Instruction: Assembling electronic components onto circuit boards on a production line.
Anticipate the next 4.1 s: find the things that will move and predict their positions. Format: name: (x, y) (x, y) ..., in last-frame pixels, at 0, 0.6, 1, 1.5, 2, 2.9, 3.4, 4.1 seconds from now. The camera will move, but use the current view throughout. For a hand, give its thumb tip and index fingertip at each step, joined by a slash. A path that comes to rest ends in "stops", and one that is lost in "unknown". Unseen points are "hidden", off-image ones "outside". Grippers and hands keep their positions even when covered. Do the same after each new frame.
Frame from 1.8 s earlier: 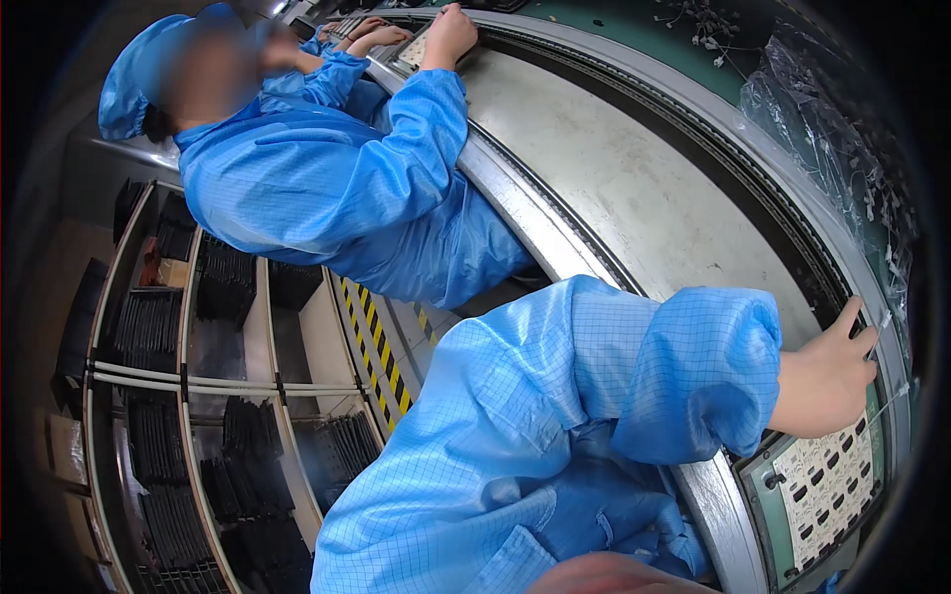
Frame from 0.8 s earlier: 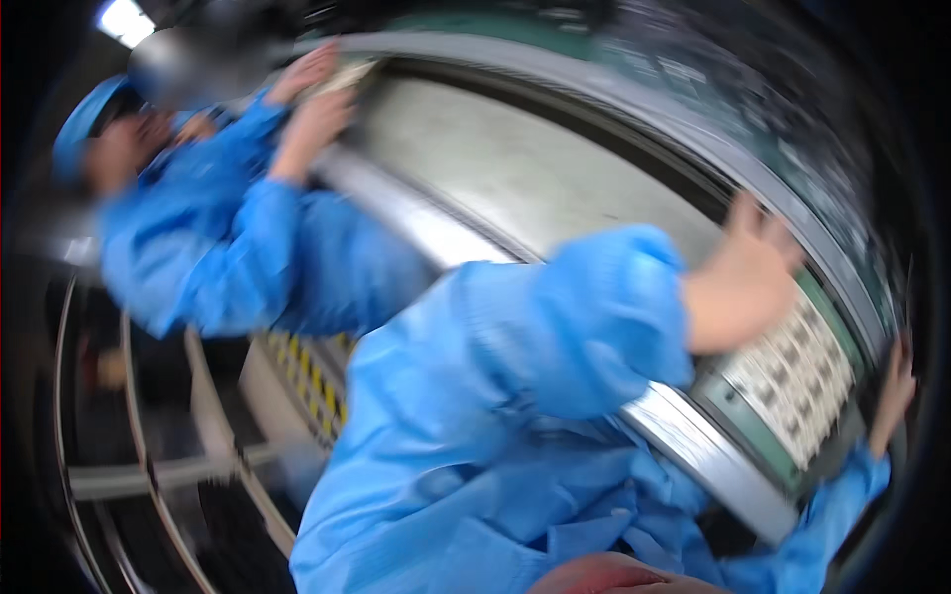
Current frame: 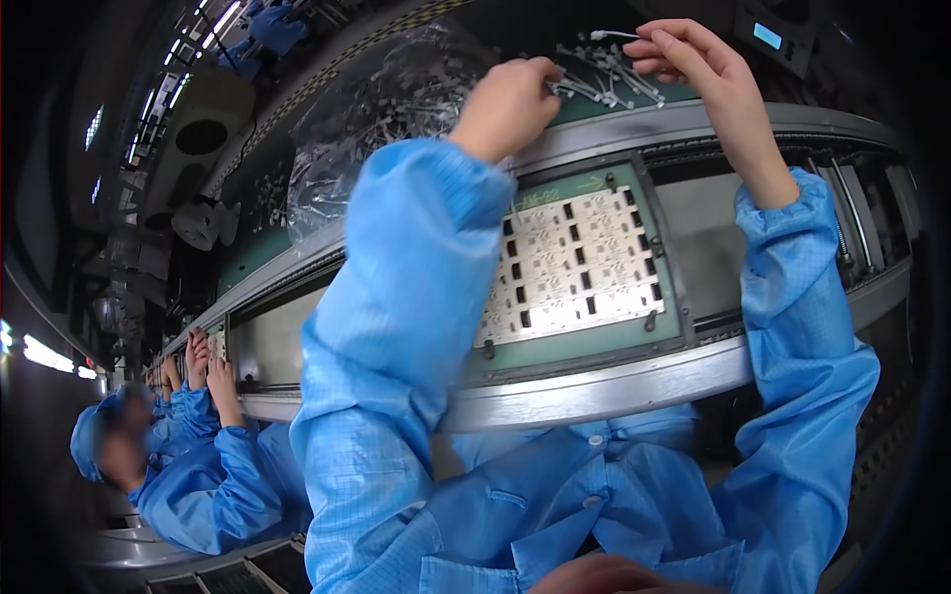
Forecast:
white wire with connectors: (618, 34) (613, 50) (608, 61) (574, 124) (544, 142) (532, 185) (534, 183) (551, 174)
white wire with connectors: hidden hidden (535, 67) (415, 179) (447, 202) (455, 206) (454, 205) (457, 189)
left hand: (543, 101)/(550, 78) (599, 97)/(586, 87) (499, 51)/(505, 56) (412, 218)/(414, 204) (461, 243)/(459, 238) (453, 247)/(453, 235) (454, 247)/(454, 235) (462, 233)/(460, 227)
right hand: (661, 43)/(641, 37) (671, 26)/(666, 27) (637, 42)/(631, 38) (610, 127)/(611, 120) (608, 152)/(613, 145) (604, 202)/(601, 191) (608, 202)/(601, 193) (632, 211)/(603, 195)

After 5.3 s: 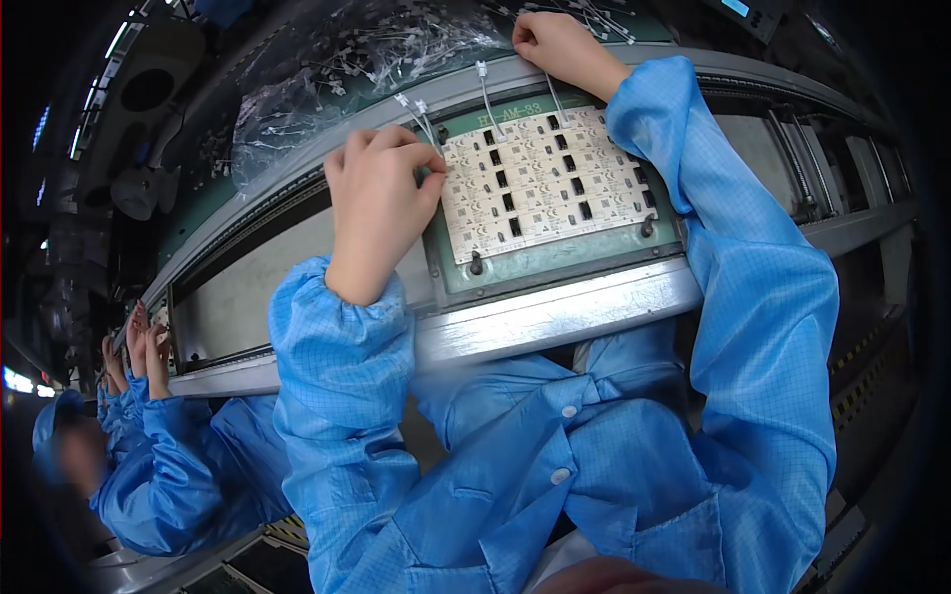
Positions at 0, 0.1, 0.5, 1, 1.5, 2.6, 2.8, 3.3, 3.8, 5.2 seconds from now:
white wire with connectors: hidden hidden hidden (582, 29) (634, 34) hidden hidden (530, 54) (488, 132) (493, 130)
white wire with connectors: hidden hidden hidden hidden hidden hidden outside (479, 43) (395, 147) (419, 166)
left hand: (431, 178)/(432, 174) (432, 177)/(435, 173) (434, 169)/(438, 167) (439, 211)/(440, 199) (517, 39)/(499, 28) outside outside (353, 114)/(356, 109) (420, 183)/(421, 170) (438, 209)/(438, 205)
right hand: (521, 45)/(522, 42) (518, 41)/(520, 41) outside/(537, 6) (630, 53)/(611, 45) (663, 59)/(650, 51) (651, 62)/(634, 54) (644, 65)/(631, 62) (579, 69)/(564, 54) (537, 166)/(534, 158) (614, 32)/(623, 31)

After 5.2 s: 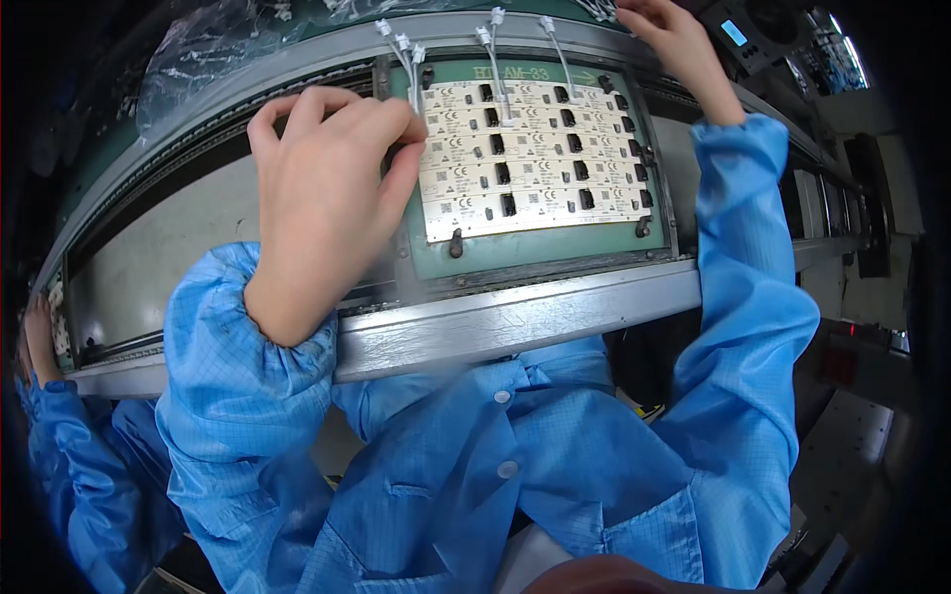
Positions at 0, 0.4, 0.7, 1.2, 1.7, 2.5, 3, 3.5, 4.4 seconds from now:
white wire with connectors: (416, 82) (406, 90) (413, 86) (406, 81) (411, 90) (421, 104) (421, 104) hidden hidden
white wire with connectors: hidden hidden hidden hidden (582, 41) (564, 71) stops
white wire with connectors: hidden hidden hidden hidden hidden hidden outside (492, 75) (496, 83)
left hand: (406, 147)/(408, 141) (384, 163)/(385, 154) (390, 157)/(387, 148) (389, 159)/(391, 146) outside outside (433, 44)/(438, 19) (477, 136)/(477, 131) (475, 139)/(473, 134)
right hand: (617, 14)/(622, 16) outside outside (673, 14)/(667, 9) (619, 88)/(607, 67) (573, 109)/(572, 105) (582, 118)/(585, 111) (592, 9)/(587, 14) outside

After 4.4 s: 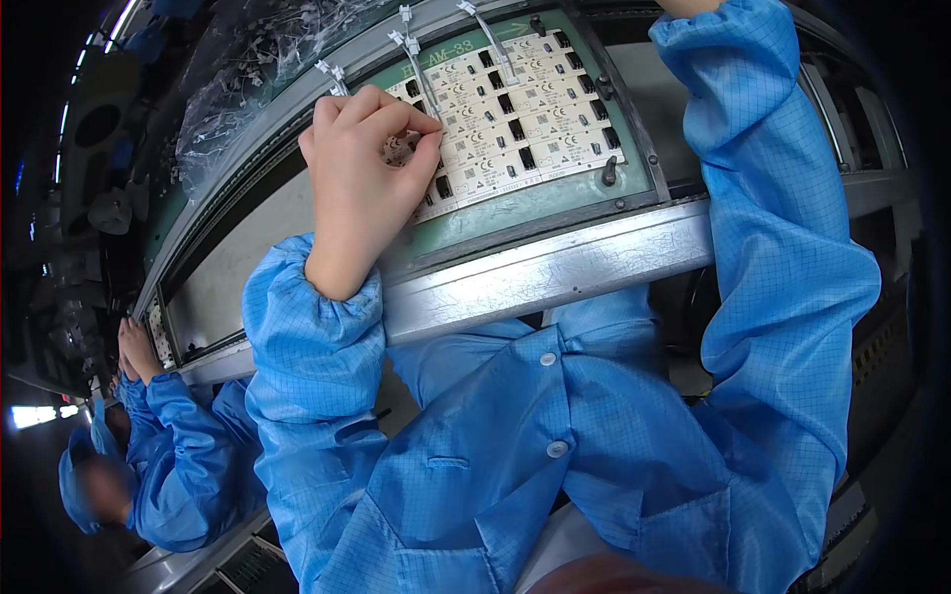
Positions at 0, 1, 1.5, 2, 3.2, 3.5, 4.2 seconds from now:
white wire with connectors: hidden outside (475, 49) (504, 63) stops
white wire with connectors: hidden hidden hidden hidden (359, 123) (375, 136) (372, 145)
left hand: (430, 138)/(428, 133) outside outside outside (358, 172)/(352, 160) (388, 192)/(386, 186) (388, 199)/(384, 192)
right hand: outside outside (524, 81)/(518, 69) (551, 91)/(540, 78) outside outside outside

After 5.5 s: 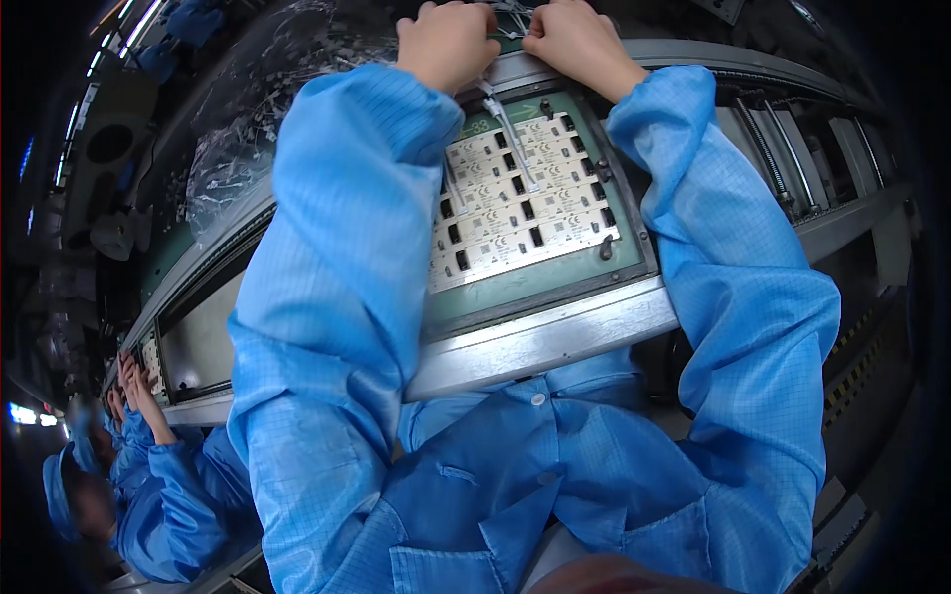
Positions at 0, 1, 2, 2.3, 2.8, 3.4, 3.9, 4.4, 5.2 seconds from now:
white wire with connectors: hidden hidden (559, 7) (558, 85) (400, 143) (457, 166) (468, 187) (476, 183) (476, 179)
white wire with connectors: hidden hidden (378, 80) (381, 153) (386, 168) (393, 186) (405, 189) (411, 182) (406, 180)
left hand: (491, 42)/(488, 29) (530, 46)/(530, 37) (408, 116)/(414, 108) (382, 186)/(392, 166) (369, 217)/(368, 201) (416, 250)/(424, 237) (409, 254)/(418, 239) (408, 241)/(418, 229) (409, 236)/(416, 228)
right hand: (531, 38)/(543, 37) (594, 17)/(586, 17) outside (595, 32)/(580, 46) (480, 164)/(456, 148) (531, 184)/(513, 177) (526, 225)/(523, 218) (533, 216)/(526, 208) (531, 211)/(526, 206)

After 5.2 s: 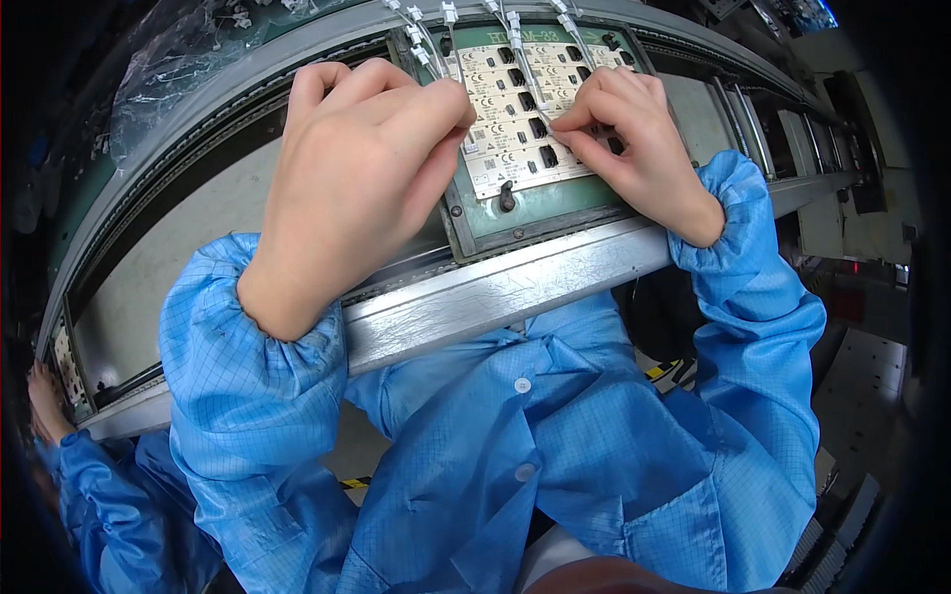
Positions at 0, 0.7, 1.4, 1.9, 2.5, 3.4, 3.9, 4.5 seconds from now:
white wire with connectors: (456, 56) (454, 60) (446, 56) (440, 53) (461, 114) (442, 108) (428, 125) (442, 115)
left hand: (437, 137)/(459, 122) (441, 140)/(465, 123) (431, 136)/(442, 121) (437, 135)/(458, 118) (455, 196)/(471, 182) (436, 187)/(450, 171) (428, 215)/(444, 196) (439, 191)/(453, 176)
right hand: (571, 138)/(567, 130) (564, 116)/(564, 104) (573, 114)/(572, 103) (592, 146)/(566, 119) (588, 10)/(578, 2) outside (657, 31)/(646, 24) (642, 54)/(627, 46)

